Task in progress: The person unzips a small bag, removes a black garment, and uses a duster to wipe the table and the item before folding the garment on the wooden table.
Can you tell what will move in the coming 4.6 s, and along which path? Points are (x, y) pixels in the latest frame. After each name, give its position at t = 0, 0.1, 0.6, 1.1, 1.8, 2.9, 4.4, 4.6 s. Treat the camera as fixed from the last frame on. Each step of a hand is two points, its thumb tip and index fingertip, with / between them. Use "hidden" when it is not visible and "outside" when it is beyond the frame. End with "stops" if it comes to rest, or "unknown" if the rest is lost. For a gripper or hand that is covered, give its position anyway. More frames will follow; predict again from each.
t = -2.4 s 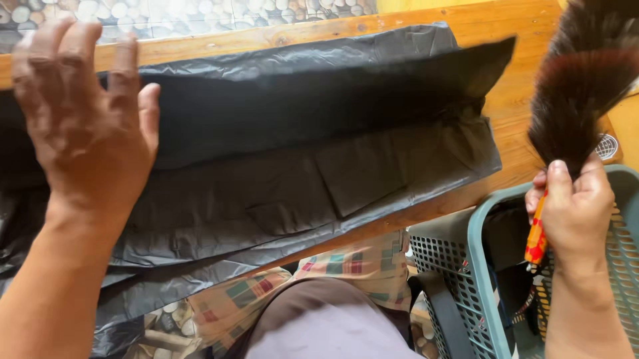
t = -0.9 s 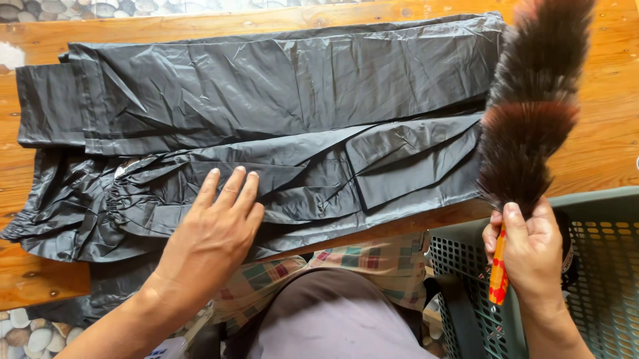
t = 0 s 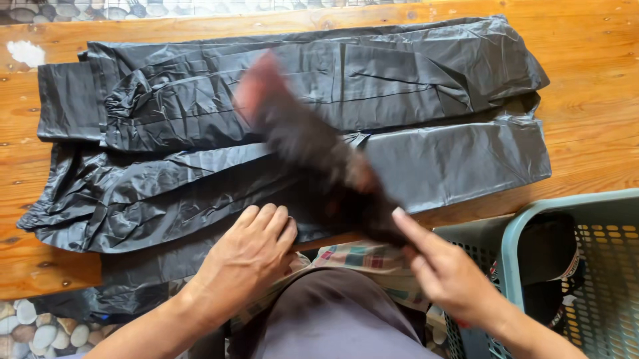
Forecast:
black garment: (280, 150) (283, 145) (280, 143) (275, 100) (271, 90) (272, 89) (304, 27) (316, 78)
feather duster with orange handle: (334, 175) (384, 156) (483, 136) (550, 128) (521, 116) (591, 53) stops
left hand: (301, 257)/(285, 229) (298, 255)/(284, 221) (266, 228)/(262, 220) (228, 86)/(218, 90) (238, 59)/(223, 51) (230, 60)/(223, 48) unknown
right hand: (417, 254)/(403, 210) (431, 237)/(420, 207) (486, 210)/(481, 203) (524, 204)/(526, 207) (498, 174)/(500, 186) (469, 56)/(481, 11) outside (538, 79)/(534, 90)

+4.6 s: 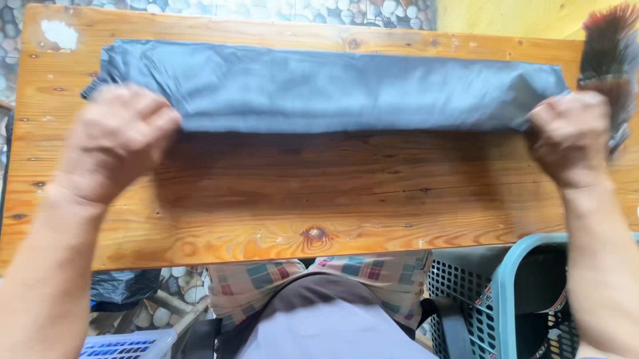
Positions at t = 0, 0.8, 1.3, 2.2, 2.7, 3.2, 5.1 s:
black garment: (334, 90) (334, 110) (336, 109) (320, 113) (336, 115) (338, 116) (342, 122)
feather duster with orange handle: (611, 88) (571, 143) (162, 215) (555, 177) (611, 134) outside hidden
left hand: (163, 110)/(160, 127) (173, 153)/(128, 103) (149, 141)/(113, 101) (189, 148)/(165, 112) (217, 142)/(203, 102) (220, 131)/(204, 89) (187, 103)/(167, 68)
right hand: (547, 117)/(543, 126) (585, 184)/(594, 184) (306, 266)/(294, 223) (499, 232)/(505, 212) (582, 191)/(597, 167) (601, 136)/outside (512, 108)/(504, 65)

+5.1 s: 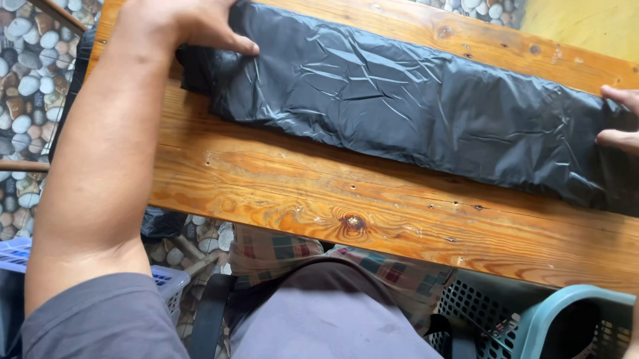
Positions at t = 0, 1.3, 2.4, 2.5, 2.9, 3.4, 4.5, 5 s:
black garment: (404, 110) (409, 97) (386, 116) (391, 113) (392, 113) (388, 108) (379, 109) (400, 112)
feather duster with orange handle: hidden hidden outside outside outside (613, 216) outside outside
left hand: (256, 53)/(243, 11) (206, 73)/(206, 85) (278, 105)/(269, 56) (277, 99)/(267, 51) (234, 73)/(207, 35) (222, 67)/(197, 34) (216, 68)/(196, 37) (336, 88)/(324, 38)
right hand: (598, 137)/(604, 86) (590, 187)/(590, 177) (583, 136)/(608, 113) (596, 137)/(612, 115) outside (628, 188)/(609, 195) outside (573, 136)/(613, 100)

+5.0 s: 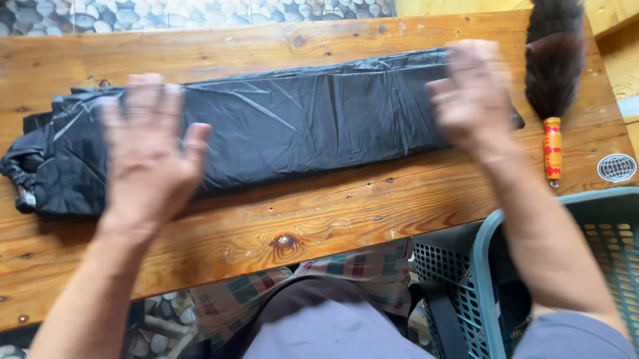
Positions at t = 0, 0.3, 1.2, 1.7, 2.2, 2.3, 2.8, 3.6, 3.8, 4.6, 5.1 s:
black garment: (280, 128) (287, 126) (276, 132) (267, 126) (263, 130) (263, 128) (263, 127) (263, 134) (268, 134) (292, 131) (296, 133)
left hand: (207, 130)/(179, 89) (278, 132)/(258, 96) (167, 141)/(138, 107) (118, 136)/(104, 107) (129, 136)/(109, 107) (128, 135)/(108, 108) (122, 134)/(106, 105) (46, 216)/(26, 214) (53, 201)/(55, 196) (129, 181)/(80, 164) (133, 199)/(117, 146)
right hand: (435, 91)/(447, 53) (316, 124)/(314, 86) (477, 54)/(458, 40) (516, 55)/(505, 45) (409, 24)/outside (333, 57)/(329, 28) (141, 139)/(125, 106) (134, 142)/(128, 106) (135, 144)/(128, 106) (134, 150)/(128, 108) (170, 72)/(169, 71)

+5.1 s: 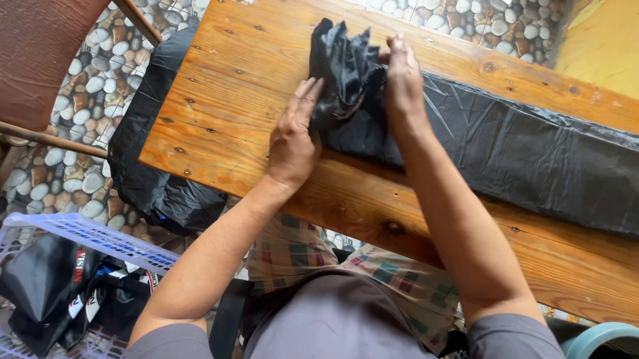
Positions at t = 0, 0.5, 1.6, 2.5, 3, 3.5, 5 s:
black garment: (474, 140) (483, 146) (480, 138) (506, 150) (521, 160) (532, 157) (537, 157)
left hand: (301, 128)/(322, 81) (324, 119)/(342, 93) (321, 139)/(335, 115) (338, 107)/(318, 86) (366, 125)/(333, 79) (375, 134)/(369, 80) (371, 150)/(401, 120)
right hand: (396, 43)/(381, 43) (347, 33)/(382, 34) (369, 63)/(385, 28) (342, 105)/(353, 71) (380, 91)/(380, 61) (407, 83)/(423, 58) (448, 129)/(456, 104)

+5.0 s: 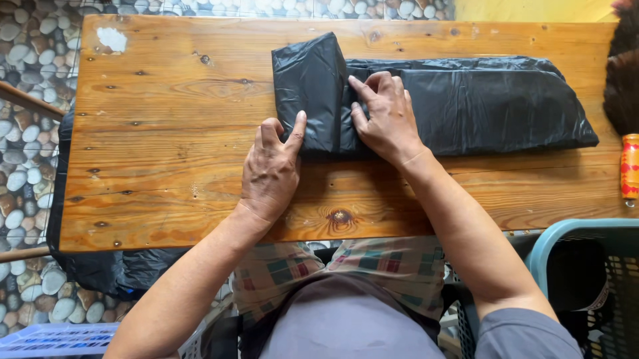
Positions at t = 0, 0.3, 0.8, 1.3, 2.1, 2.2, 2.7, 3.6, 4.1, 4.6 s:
black garment: (434, 108) (425, 109) (422, 108) (418, 106) (419, 103) (418, 103) (420, 101) (430, 103) (430, 106) (424, 105)
left hand: (292, 154)/(304, 118) (293, 152)/(302, 116) (292, 154)/(302, 114) (326, 115)/(322, 76) (345, 117)/(339, 73) (340, 116)/(338, 72) (342, 118)/(338, 73) (341, 112)/(334, 73) (300, 91)/(279, 93) (305, 89)/(288, 89)
right hand: (354, 109)/(352, 84) (342, 126)/(353, 91) (335, 155)/(341, 100) (345, 159)/(343, 111) (350, 94)/(359, 59) (331, 100)/(342, 61) (331, 112)/(338, 74) (342, 121)/(340, 96) (342, 121)/(339, 97) (333, 128)/(340, 95)

